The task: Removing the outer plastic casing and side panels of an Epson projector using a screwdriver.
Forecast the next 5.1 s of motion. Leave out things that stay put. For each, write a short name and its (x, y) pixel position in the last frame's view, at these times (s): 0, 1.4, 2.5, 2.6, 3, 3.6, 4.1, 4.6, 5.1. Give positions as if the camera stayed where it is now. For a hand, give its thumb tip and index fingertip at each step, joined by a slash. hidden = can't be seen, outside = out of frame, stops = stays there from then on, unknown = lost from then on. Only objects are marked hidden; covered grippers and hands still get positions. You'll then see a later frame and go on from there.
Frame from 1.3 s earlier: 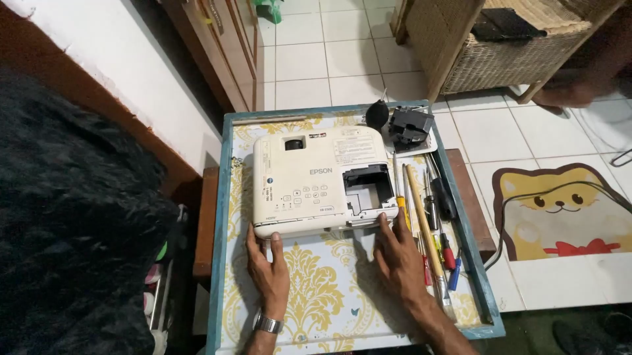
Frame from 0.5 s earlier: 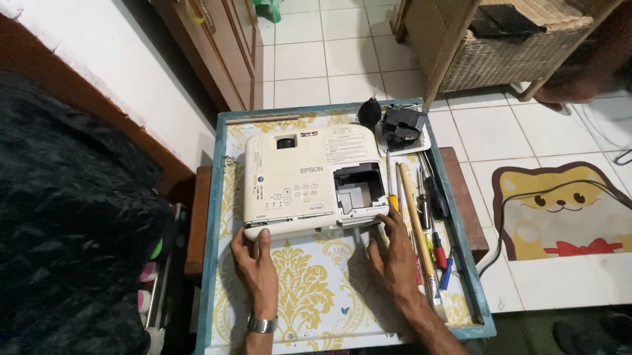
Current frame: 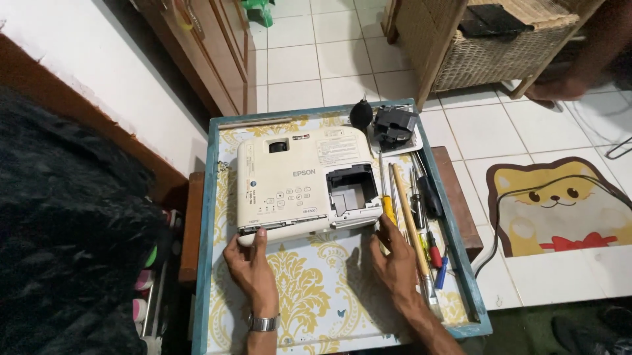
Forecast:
white Epson projector: (308, 181) (308, 181) (307, 180) (306, 181) (305, 180) (297, 170) (301, 190) stops
long white port panel with speaker grille: (311, 229) (310, 234) (309, 226) (308, 227) (306, 225) (295, 192) (300, 236) (302, 239) (303, 241)
small white filter cover: (245, 166) (245, 166) (244, 165) (243, 166) (243, 162) (233, 153) (240, 168) stops
left hand: (262, 234)/(242, 235) (272, 239)/(243, 247) (267, 232)/(240, 222) (276, 238)/(234, 220) (260, 234)/(228, 209) (245, 176)/(213, 165) (254, 244)/(223, 214) (240, 218)/(229, 201) (286, 178)/(254, 184)
right hand: (375, 240)/(385, 217) (373, 218)/(381, 213) (370, 231)/(384, 204) (365, 232)/(384, 199) (362, 226)/(379, 196) (367, 220)/(393, 188) (374, 236)/(384, 212) (396, 220)/(379, 208) (389, 235)/(378, 226)

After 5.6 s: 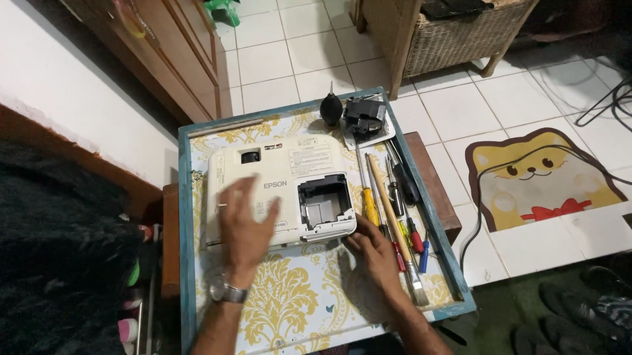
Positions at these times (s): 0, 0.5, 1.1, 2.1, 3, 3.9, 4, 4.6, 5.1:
long white port panel with speaker grille: (283, 240) (273, 243) (276, 243) (284, 241) (280, 254) (281, 252) (281, 250) (279, 240) (278, 239)
small white filter cover: (214, 176) (214, 178) (214, 178) (215, 170) (192, 180) (196, 177) (198, 177) (206, 175) (204, 176)
left hand: (279, 199)/(258, 174) (343, 230)/(331, 224) (341, 237)/(331, 225) (223, 179)/(199, 185) (232, 188)/(198, 179) (239, 182)/(209, 178) (238, 182)/(212, 181) (239, 179)/(221, 191) (233, 177)/(215, 186)
right hand: (356, 237)/(353, 215) (347, 242)/(354, 217) (347, 242)/(349, 217) (349, 233)/(344, 223) (342, 244)/(355, 219) (338, 241)/(353, 215) (339, 239)/(353, 215) (340, 242)/(353, 212) (367, 221)/(379, 204)

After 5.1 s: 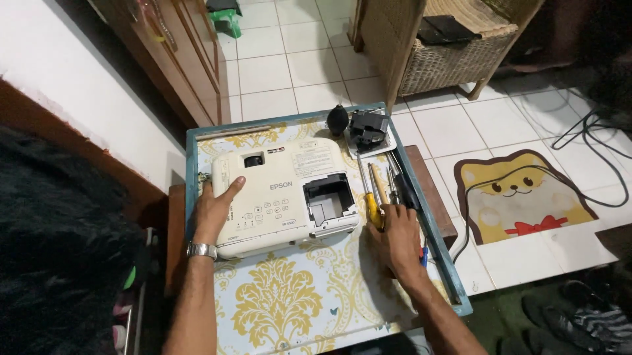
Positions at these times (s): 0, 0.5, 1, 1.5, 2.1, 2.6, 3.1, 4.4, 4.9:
yellow-handled screwdriver: (369, 197) (396, 186) (381, 180) (370, 180) (355, 180) (356, 175) (364, 185) (381, 190) (376, 188)
left hand: (249, 178)/(226, 187) (243, 179)/(225, 184) (245, 181)/(228, 186) (243, 182)/(226, 186) (245, 183)/(229, 190) (244, 182)/(226, 189) (238, 186)/(221, 174) (356, 216)/(358, 219) (355, 214)/(355, 213)
right hand: (371, 227)/(382, 211) (405, 188)/(417, 179) (387, 175)/(402, 154) (369, 180)/(383, 162) (366, 191)/(368, 178) (367, 181)/(375, 173) (364, 177)/(378, 176) (360, 209)/(364, 199) (354, 211)/(362, 202)

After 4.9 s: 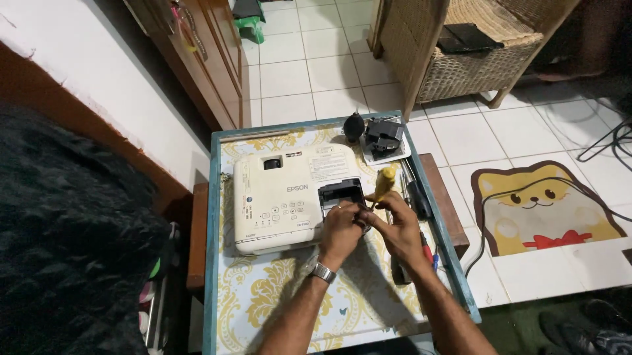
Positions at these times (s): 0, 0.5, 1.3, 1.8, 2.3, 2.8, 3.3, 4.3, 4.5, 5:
long white port panel with speaker grille: (299, 241) (299, 241) (299, 241) (299, 241) (299, 241) (299, 241) (299, 241) (302, 257) (309, 270) (380, 216)
yellow-handled screwdriver: (379, 193) (387, 194) (417, 188) (377, 212) (354, 220) (359, 197) stops
left hand: (363, 218)/(364, 216) (357, 221)/(366, 205) (367, 218)/(371, 210) (239, 188)/(237, 185) (222, 180)/(226, 175) (242, 197)/(235, 198) (250, 201)/(233, 198) (251, 257)/(230, 245) (254, 284)/(236, 258) (285, 276)/(257, 253)
right hand: (362, 214)/(370, 206) (372, 207)/(369, 195) (392, 200)/(391, 182) (382, 226)/(387, 222) (375, 228)/(383, 226) (374, 229)/(376, 225) (345, 200)/(361, 188) (352, 252)/(374, 220) (367, 262)/(384, 231) (430, 253)/(442, 242)

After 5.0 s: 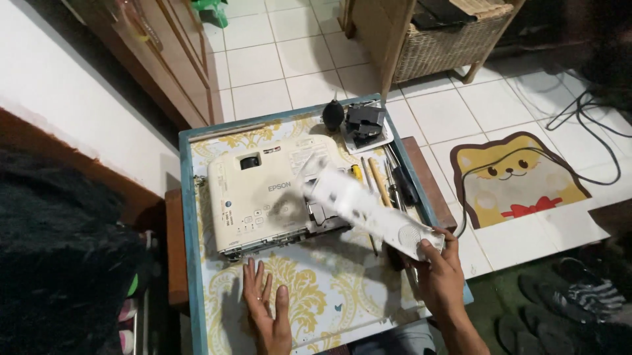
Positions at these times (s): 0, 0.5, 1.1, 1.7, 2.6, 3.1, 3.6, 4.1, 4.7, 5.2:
long white port panel with speaker grille: (370, 210) (389, 184) (397, 180) (407, 198) (373, 198) (368, 218) stops
left hand: (278, 286)/(245, 264) (304, 305)/(289, 280) (301, 302)/(292, 281) (302, 301)/(294, 281) (271, 295)/(267, 278) (211, 234)/(208, 229) (213, 235)/(211, 224) (218, 178)/(206, 172) (221, 168)/(204, 172) (225, 168)/(214, 168)
right hand: (424, 244)/(434, 230) (417, 231)/(438, 222) (437, 215)/(456, 204) (426, 240)/(449, 232) (395, 234)/(399, 223) (341, 208)/(357, 192) (333, 214)/(352, 192) (333, 213)/(352, 191) stops

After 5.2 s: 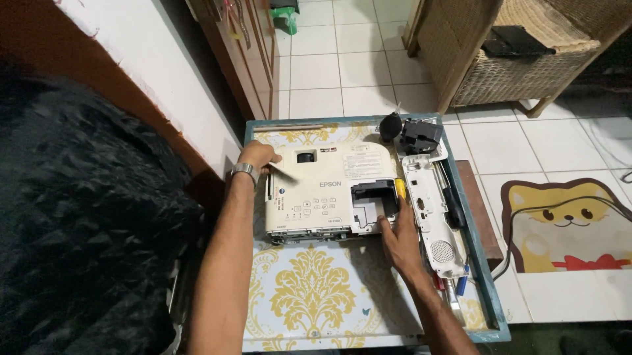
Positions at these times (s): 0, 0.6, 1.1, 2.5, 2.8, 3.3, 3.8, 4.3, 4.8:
small white filter cover: (280, 173) (320, 191) (430, 191) (459, 188) stops
left hand: (282, 158)/(271, 157) (318, 166)/(308, 162) (360, 174)/(352, 176) (270, 153)/(274, 159) (270, 176)/(277, 190) (281, 231)/(272, 233) (292, 238)/(282, 234) (292, 258)/(285, 248) (311, 268)/(301, 255)
right hand: (380, 217)/(398, 197) (376, 217)/(404, 188) (418, 206)/(422, 206) (364, 242)/(389, 226) (389, 218)/(405, 200) (374, 205)/(395, 176) (371, 180)/(376, 148) (407, 182)/(412, 182) (405, 181)/(412, 176)

